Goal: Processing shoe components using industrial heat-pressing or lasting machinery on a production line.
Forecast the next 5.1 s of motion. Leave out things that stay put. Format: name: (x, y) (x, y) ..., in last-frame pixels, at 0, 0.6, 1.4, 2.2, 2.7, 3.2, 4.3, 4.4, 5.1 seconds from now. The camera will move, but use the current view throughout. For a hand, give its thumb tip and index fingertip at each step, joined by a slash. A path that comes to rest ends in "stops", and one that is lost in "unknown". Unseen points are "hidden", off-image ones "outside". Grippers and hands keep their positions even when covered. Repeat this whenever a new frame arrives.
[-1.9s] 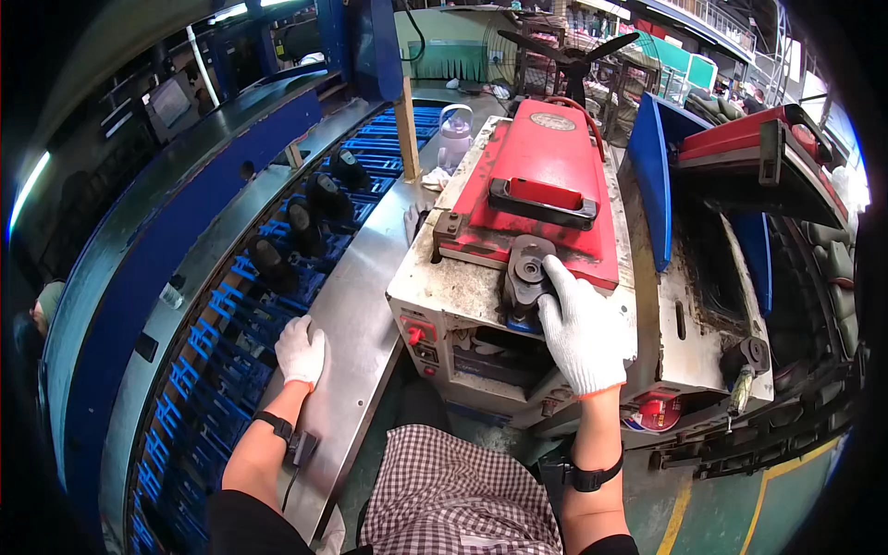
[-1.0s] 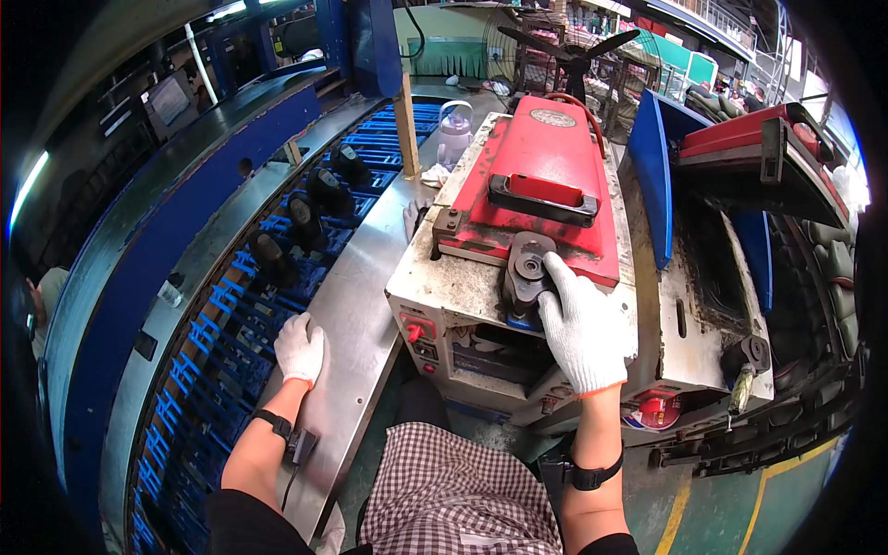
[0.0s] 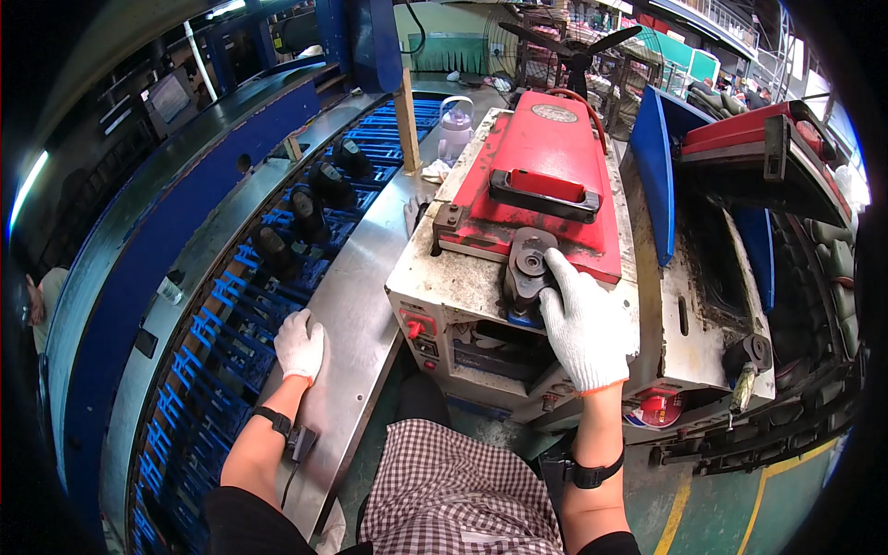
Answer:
red press lid with black handle: (764, 155) (764, 155) (764, 155) (764, 155) (764, 155) (764, 155) (775, 251) (767, 253) (752, 256)
black shoe on a last: hidden hidden (180, 387) (192, 400) (384, 300) (744, 297) hidden hidden hidden
left hand: (316, 326)/(305, 312) (316, 327)/(305, 312) (218, 348)/(194, 351) (181, 388)/(190, 383) (337, 388)/(386, 301) (747, 190)/(714, 116) (790, 251)/(800, 223) (768, 282)/(789, 257) (733, 307)/(768, 291)
right hand: (549, 293)/(554, 254) (550, 294)/(554, 257) (563, 290)/(560, 251) (572, 287)/(566, 249) (484, 414)/(492, 316) (766, 305)/(747, 276) (708, 392)/(716, 360) (700, 404)/(708, 379) (781, 375)/(790, 357)

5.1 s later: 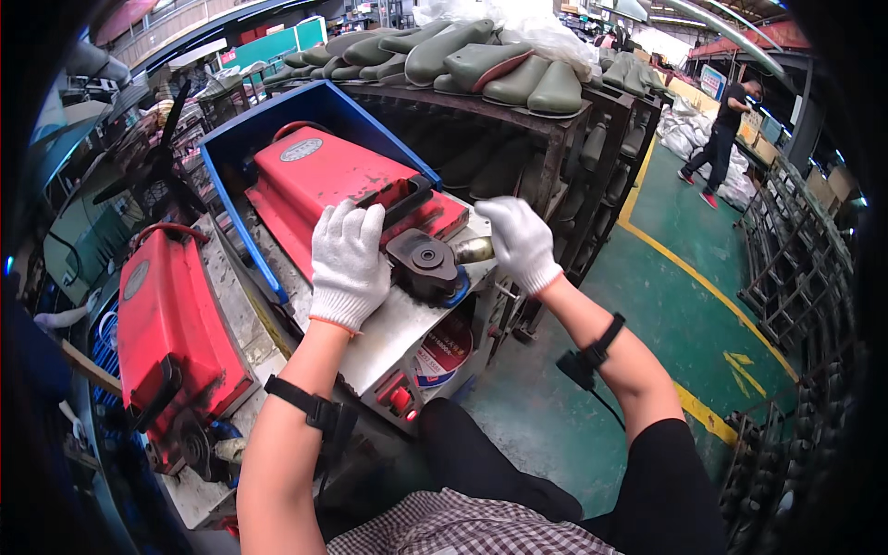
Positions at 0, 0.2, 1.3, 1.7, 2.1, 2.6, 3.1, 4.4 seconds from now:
red press lid with black handle: (347, 191) (328, 196) stops
left hand: (371, 252)/(380, 206) (372, 256)/(372, 209) (187, 372)/(174, 376) (185, 367)/(175, 377) stops
right hand: (495, 225)/(482, 207) (406, 212)/(388, 189) (381, 208)/(375, 207) (383, 207)/(379, 204) stops

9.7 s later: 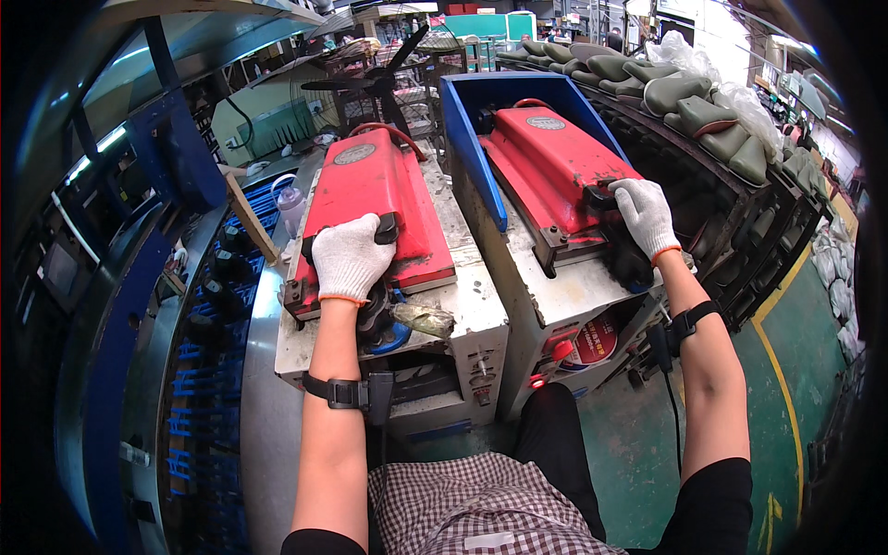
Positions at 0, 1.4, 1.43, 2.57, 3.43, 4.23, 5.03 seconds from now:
red press lid with black handle: (370, 204) (362, 207) (363, 207) (283, 122) stops
black shoe on a last: hidden hidden hidden (365, 211) (202, 374) stops
black shoe on a last: hidden hidden hidden (163, 489) (163, 489) (174, 515) (222, 345)
right hand: (620, 192)/(617, 190) (384, 345)/(369, 332) (374, 352)/(363, 338) (353, 191)/(360, 187) (453, 205)/(454, 175) (450, 223)/(441, 206) (257, 346)/(266, 294)

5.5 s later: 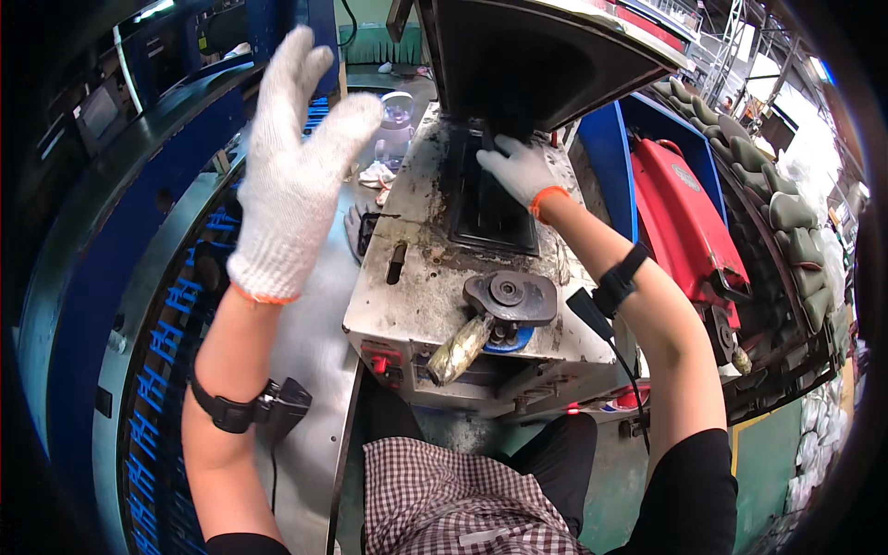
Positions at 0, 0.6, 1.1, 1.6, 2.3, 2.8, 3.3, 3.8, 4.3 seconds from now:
red press lid with black handle: (541, 55) (542, 54) (512, 151) (492, 175) (494, 173) (471, 184) stops
red press lid with black handle: (687, 229) (687, 229) (687, 229) (687, 229) (687, 229) (687, 229) (737, 232) (787, 202) (470, 172)
black cam latch with taped lever: (721, 337) (721, 337) (721, 337) (721, 337) (721, 337) (703, 327) (712, 338) stops
black shoe on a last: hidden hidden hidden hidden hidden hidden hidden (675, 230) (706, 280)
left hand: (371, 102)/(303, 40) outside (594, 123)/(537, 137) (550, 246)/(514, 249) (546, 246)/(504, 246) (569, 196)/(563, 185) (707, 278)/(735, 255) (761, 142)/(779, 121) (740, 188)/(750, 132)
right hand: (480, 154)/(499, 138) (531, 243)/(534, 204) (474, 379)/(435, 369) (464, 336)/(415, 324) (716, 328)/(720, 307) (726, 331)/(722, 333) (729, 352)/(728, 331) (665, 254)/(680, 221) (750, 291)/(723, 286)

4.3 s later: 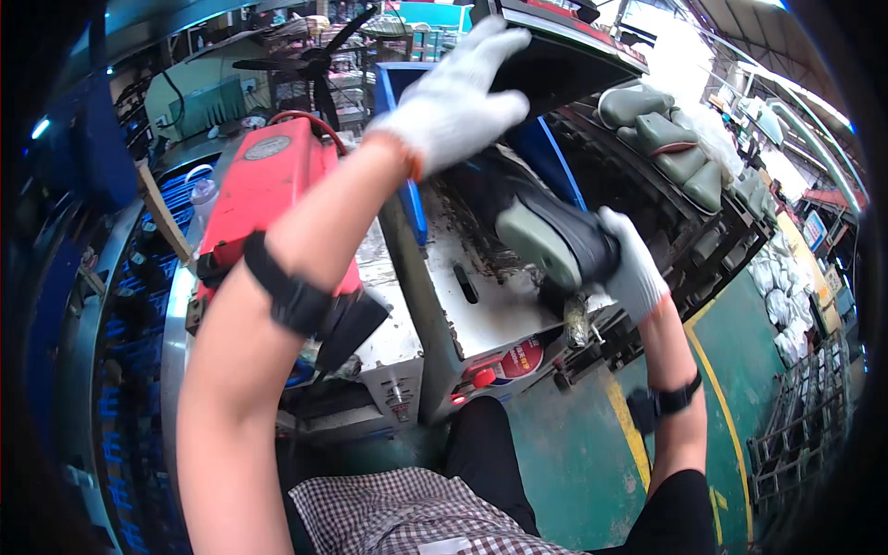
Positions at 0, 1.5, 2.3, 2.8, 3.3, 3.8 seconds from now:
red press lid with black handle: (271, 187) (271, 187) (271, 187) (271, 187) (196, 248) (242, 230)
black shoe on a last: (534, 222) (211, 465) (129, 428) (113, 406) (117, 421) (117, 421)
left hand: (513, 102)/(511, 34) (223, 519)/(229, 467) (120, 420)/(121, 422) (130, 405)/(109, 412) (249, 273)/(243, 241) (322, 263)/(293, 253)
right hand: (600, 212)/(568, 219) (266, 470)/(253, 446) (309, 463)/(264, 443) (353, 376)/(335, 337) (313, 346)/(300, 297) (305, 345)/(301, 297)

